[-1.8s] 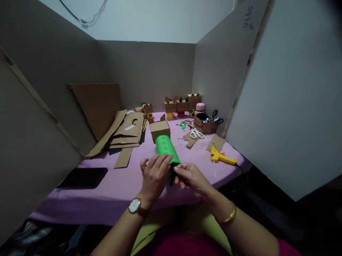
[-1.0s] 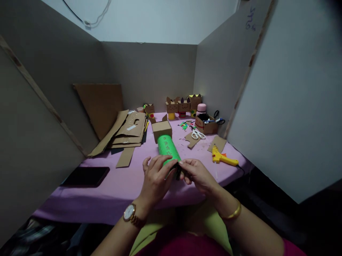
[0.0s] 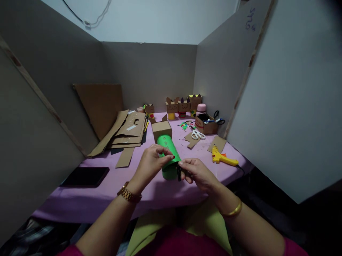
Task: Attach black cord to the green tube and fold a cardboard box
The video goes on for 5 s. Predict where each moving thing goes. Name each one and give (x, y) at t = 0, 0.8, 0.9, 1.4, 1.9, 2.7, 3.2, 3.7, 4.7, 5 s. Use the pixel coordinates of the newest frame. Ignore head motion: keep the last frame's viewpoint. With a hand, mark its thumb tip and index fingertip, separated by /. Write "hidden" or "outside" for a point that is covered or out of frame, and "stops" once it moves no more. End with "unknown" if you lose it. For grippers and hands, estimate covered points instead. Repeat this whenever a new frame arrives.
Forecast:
black cord bundle: (179, 171) (177, 164) (177, 163) (179, 160) (179, 160) (177, 173) stops
left hand: (172, 156)/(171, 157) (173, 164)/(177, 154) (173, 165)/(176, 152) (174, 166)/(177, 153) (176, 159)/(177, 161) (170, 172)/(173, 157) (169, 183)/(162, 162) (179, 222)/(176, 235) (169, 215)/(171, 220) (167, 216)/(162, 245)
right hand: (179, 162)/(180, 171) (178, 157)/(176, 166) (178, 157)/(175, 164) (180, 157)/(178, 162) (179, 164)/(177, 158) (184, 163)/(182, 168) (182, 166)/(175, 178) (173, 224)/(169, 215) (174, 253)/outside (173, 232)/(166, 227)

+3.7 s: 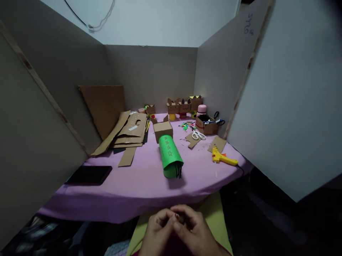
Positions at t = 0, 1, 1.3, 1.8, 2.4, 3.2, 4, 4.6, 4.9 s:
left hand: (180, 217)/(177, 230) (171, 210)/(173, 215) (169, 212)/(164, 239) (173, 214)/(163, 250) (165, 212)/(169, 221) (167, 229)/(172, 223) (153, 222)/outside (139, 220)/(142, 225) (151, 238)/(153, 238)
right hand: (175, 218)/(170, 211) (176, 247)/outside (175, 226)/(168, 222) (172, 225)/(172, 234) (169, 233)/(171, 242) (164, 222)/(162, 232) (156, 228)/(157, 238) (164, 218)/(168, 228) (157, 226)/(161, 234)

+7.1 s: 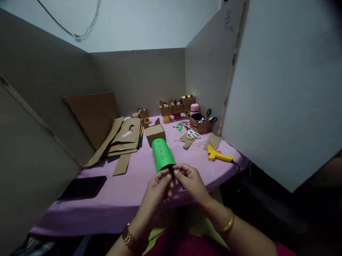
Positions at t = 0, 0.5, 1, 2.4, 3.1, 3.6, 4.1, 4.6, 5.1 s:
small cardboard scrap: (184, 139) (184, 139) (184, 139) hidden (184, 122) (234, 137) (211, 141) (184, 147) (184, 147)
left hand: (173, 174)/(172, 172) (168, 172)/(170, 171) (167, 175)/(169, 171) (142, 151)/(143, 149) (169, 153)/(173, 143) unknown
right hand: (174, 172)/(172, 170) (177, 169)/(174, 161) (174, 167)/(170, 158) (175, 144)/(173, 142) (176, 114)/(181, 114) (219, 141)/(229, 139) (214, 142)/(215, 144) (163, 139)/(165, 127) (156, 132)/(154, 124)

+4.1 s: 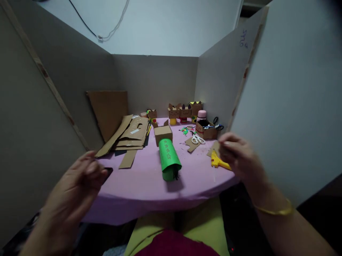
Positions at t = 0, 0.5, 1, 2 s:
green tube animal with cardboard box head: (168, 152) (168, 152) (165, 150) (147, 141)
black cord bundle: (176, 174) (176, 174) (176, 174) (116, 148)
small cardboard scrap: (217, 148) (188, 151) (188, 151) hidden
right hand: (223, 147)/(223, 149) (171, 140)/(173, 129) (166, 133)/(164, 126) (166, 136)/(182, 135)

